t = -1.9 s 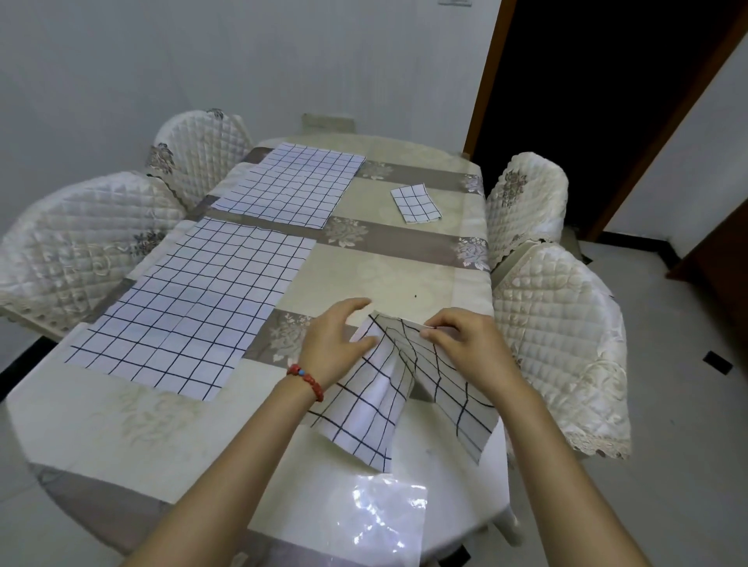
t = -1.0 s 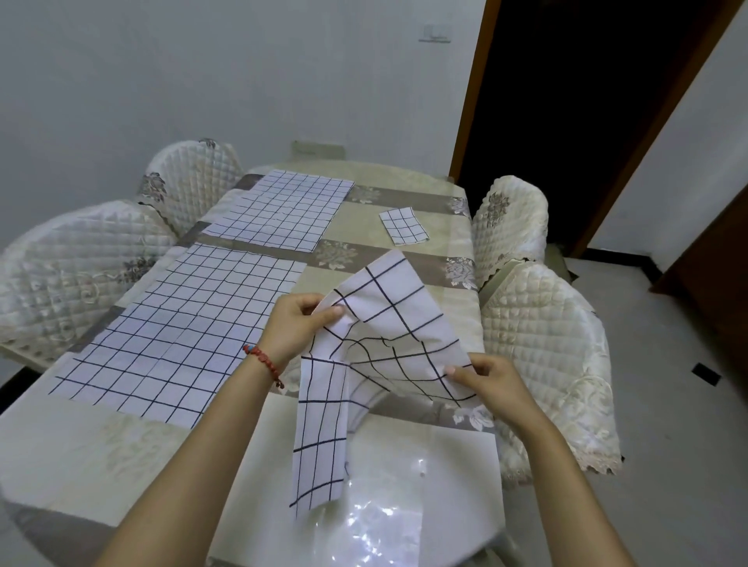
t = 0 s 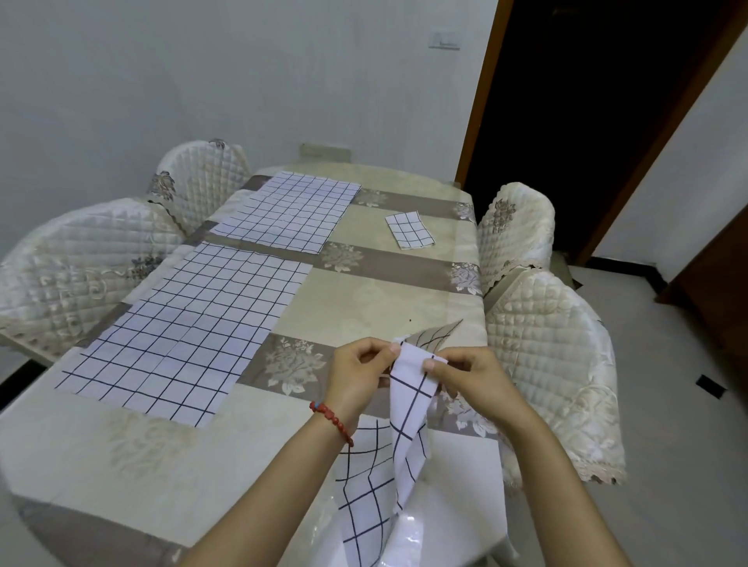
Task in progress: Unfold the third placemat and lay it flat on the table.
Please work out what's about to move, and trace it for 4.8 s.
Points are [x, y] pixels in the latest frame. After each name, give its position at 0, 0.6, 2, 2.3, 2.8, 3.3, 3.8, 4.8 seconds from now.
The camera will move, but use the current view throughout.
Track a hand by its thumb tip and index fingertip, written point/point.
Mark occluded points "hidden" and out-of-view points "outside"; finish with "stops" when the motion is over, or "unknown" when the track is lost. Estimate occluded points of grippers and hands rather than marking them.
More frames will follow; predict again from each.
white grid-pattern placemat: [395, 438] [401, 448] [418, 341] [400, 324] [344, 269] [421, 269] [418, 290] [418, 301]
left hand: [395, 345]/[402, 354] [404, 346]/[408, 351] [310, 306]/[313, 306] [248, 298]/[252, 299] [122, 244]/[126, 242] [295, 394]/[307, 387] [415, 375]/[430, 381] [364, 350]/[355, 348]
right hand: [422, 361]/[424, 377] [408, 355]/[425, 364] [479, 262]/[485, 269] [476, 217]/[480, 226] [444, 136]/[444, 140] [473, 218]/[477, 216] [487, 299]/[491, 298] [502, 311]/[511, 307]

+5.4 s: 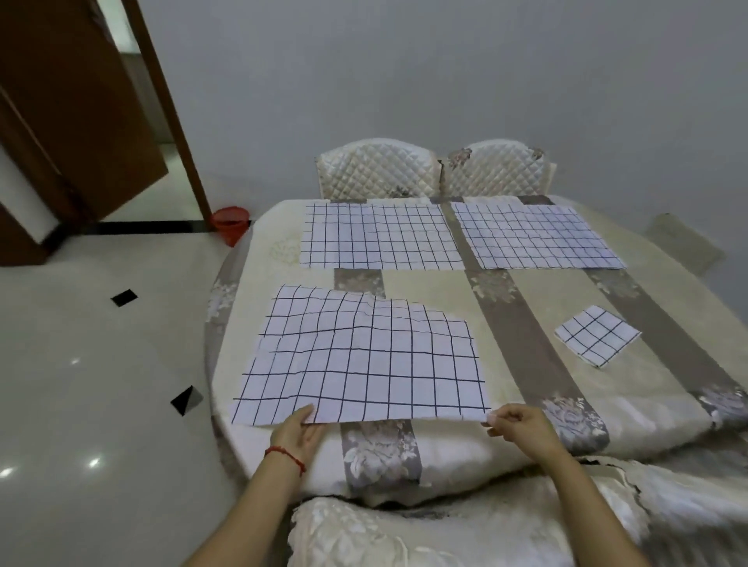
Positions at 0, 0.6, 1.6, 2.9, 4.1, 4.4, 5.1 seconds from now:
white grid-pattern placemat: [362, 354] [369, 368] [374, 367] [406, 352] stops
left hand: [318, 410]/[319, 407] [287, 403]/[282, 404] [289, 413]/[283, 419] [386, 363]/[373, 341] [378, 363]/[364, 336] [381, 365]/[364, 335] [370, 357]/[346, 335]
right hand: [487, 419]/[490, 426] [496, 391]/[497, 411] [461, 361]/[464, 367] [468, 292]/[479, 296] [478, 309]/[488, 311] [383, 343]/[376, 326] [431, 350]/[437, 330]

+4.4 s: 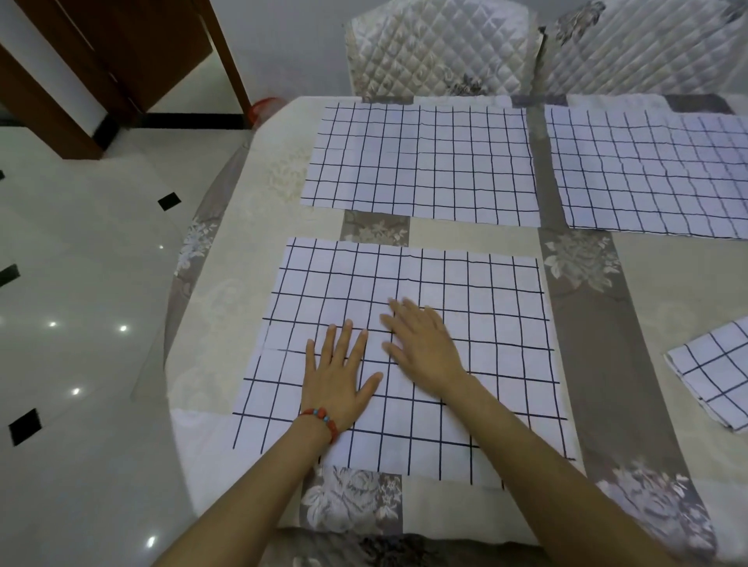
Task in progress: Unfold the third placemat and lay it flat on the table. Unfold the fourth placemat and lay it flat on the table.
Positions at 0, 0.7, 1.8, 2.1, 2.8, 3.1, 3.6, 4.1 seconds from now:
white grid-pattern placemat: [719, 372] [719, 372] [719, 372] [719, 372] [733, 382] outside outside outside
left hand: [378, 369]/[359, 325] [362, 360]/[337, 319] [389, 380]/[362, 339] [512, 398]/[489, 365] [706, 361]/[683, 353] [725, 369]/[741, 381] outside outside
right hand: [386, 339]/[383, 310] [455, 357]/[471, 326] [477, 362]/[492, 332] [623, 362]/[623, 337] outside outside outside outside

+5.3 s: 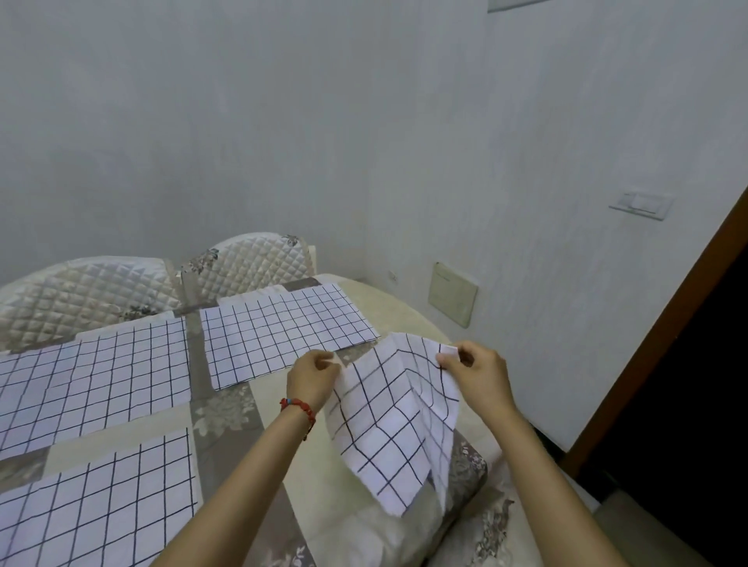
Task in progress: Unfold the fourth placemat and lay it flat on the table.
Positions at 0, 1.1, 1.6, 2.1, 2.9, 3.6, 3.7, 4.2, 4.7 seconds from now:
white grid-pattern placemat: [395, 415] [400, 375] [400, 384] [461, 430] [385, 373] [335, 357] [338, 371] [346, 412] [352, 428]
left hand: [337, 364]/[338, 358] [358, 294]/[363, 297] [335, 295]/[330, 297] [419, 311]/[424, 339] [287, 314]/[288, 318] [199, 317]/[198, 314] [201, 350]/[203, 347] [218, 477]/[224, 475] [249, 512]/[248, 522]
right hand: [438, 355]/[445, 364] [483, 331]/[484, 333] [464, 307]/[469, 324] [416, 330]/[438, 340] [447, 298]/[458, 308] [469, 322]/[466, 319] [467, 352]/[463, 342] [463, 437]/[453, 421] [459, 429]/[447, 423]

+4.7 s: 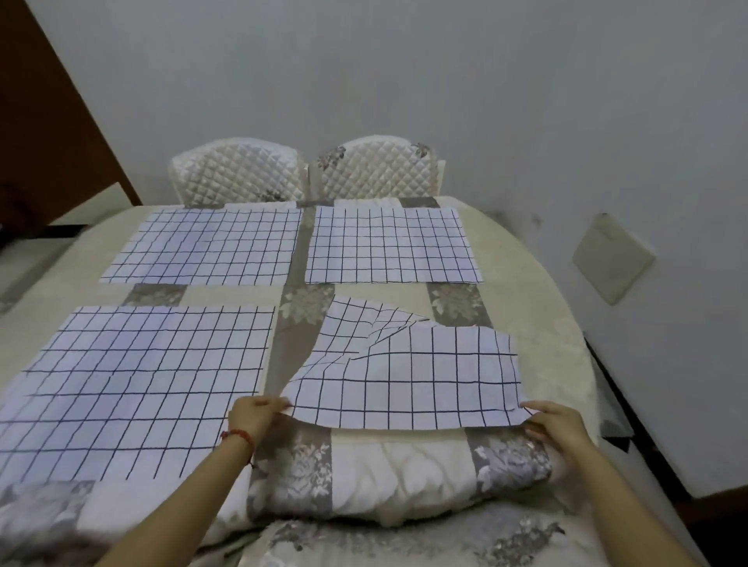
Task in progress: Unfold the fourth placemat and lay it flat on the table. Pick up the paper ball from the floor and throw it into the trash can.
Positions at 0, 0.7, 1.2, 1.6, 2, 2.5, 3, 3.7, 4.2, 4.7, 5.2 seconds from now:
left hand: [290, 400]/[288, 408] [357, 381]/[348, 372] [371, 392]/[346, 372] [368, 391]/[342, 369] [369, 390]/[337, 372] [368, 391]/[335, 372] [384, 386]/[362, 359] [385, 389]/[361, 359] [383, 389]/[357, 359] [421, 389]/[414, 365] [651, 492]/[645, 483]
right hand: [532, 422]/[520, 407] [520, 356]/[496, 389] [500, 319]/[510, 333] [492, 342]/[501, 357] [497, 345]/[500, 355] [492, 344]/[508, 336] [442, 358]/[447, 336] [440, 317]/[451, 303] [468, 376]/[478, 354] [557, 414]/[561, 400] outside

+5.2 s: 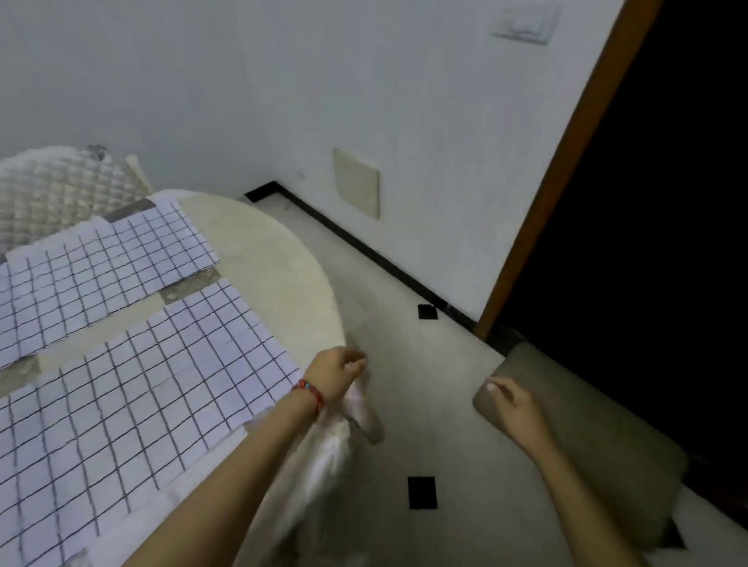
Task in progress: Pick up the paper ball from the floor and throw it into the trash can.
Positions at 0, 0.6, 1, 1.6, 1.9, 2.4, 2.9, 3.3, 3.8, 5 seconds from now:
small white paper ball: hidden [343, 351] [343, 351] [343, 351] [343, 351] [343, 351] [343, 351] [343, 351] [345, 353] [324, 221]
left hand: [361, 359]/[364, 354] [448, 443]/[444, 449] [433, 394]/[430, 403] [414, 323]/[417, 329] [418, 330]/[423, 335] [375, 290]/[380, 299] [343, 279]/[346, 285] [346, 317]/[340, 323] [346, 352]/[342, 354] [325, 218]/[324, 221]
right hand: [489, 386]/[484, 381] [631, 518]/[622, 514] [586, 424]/[581, 428] [517, 294]/[518, 300] [468, 250]/[472, 261] [424, 234]/[425, 242] [393, 248]/[396, 256] [379, 283]/[381, 287] [375, 307]/[377, 310] [371, 199]/[372, 204]

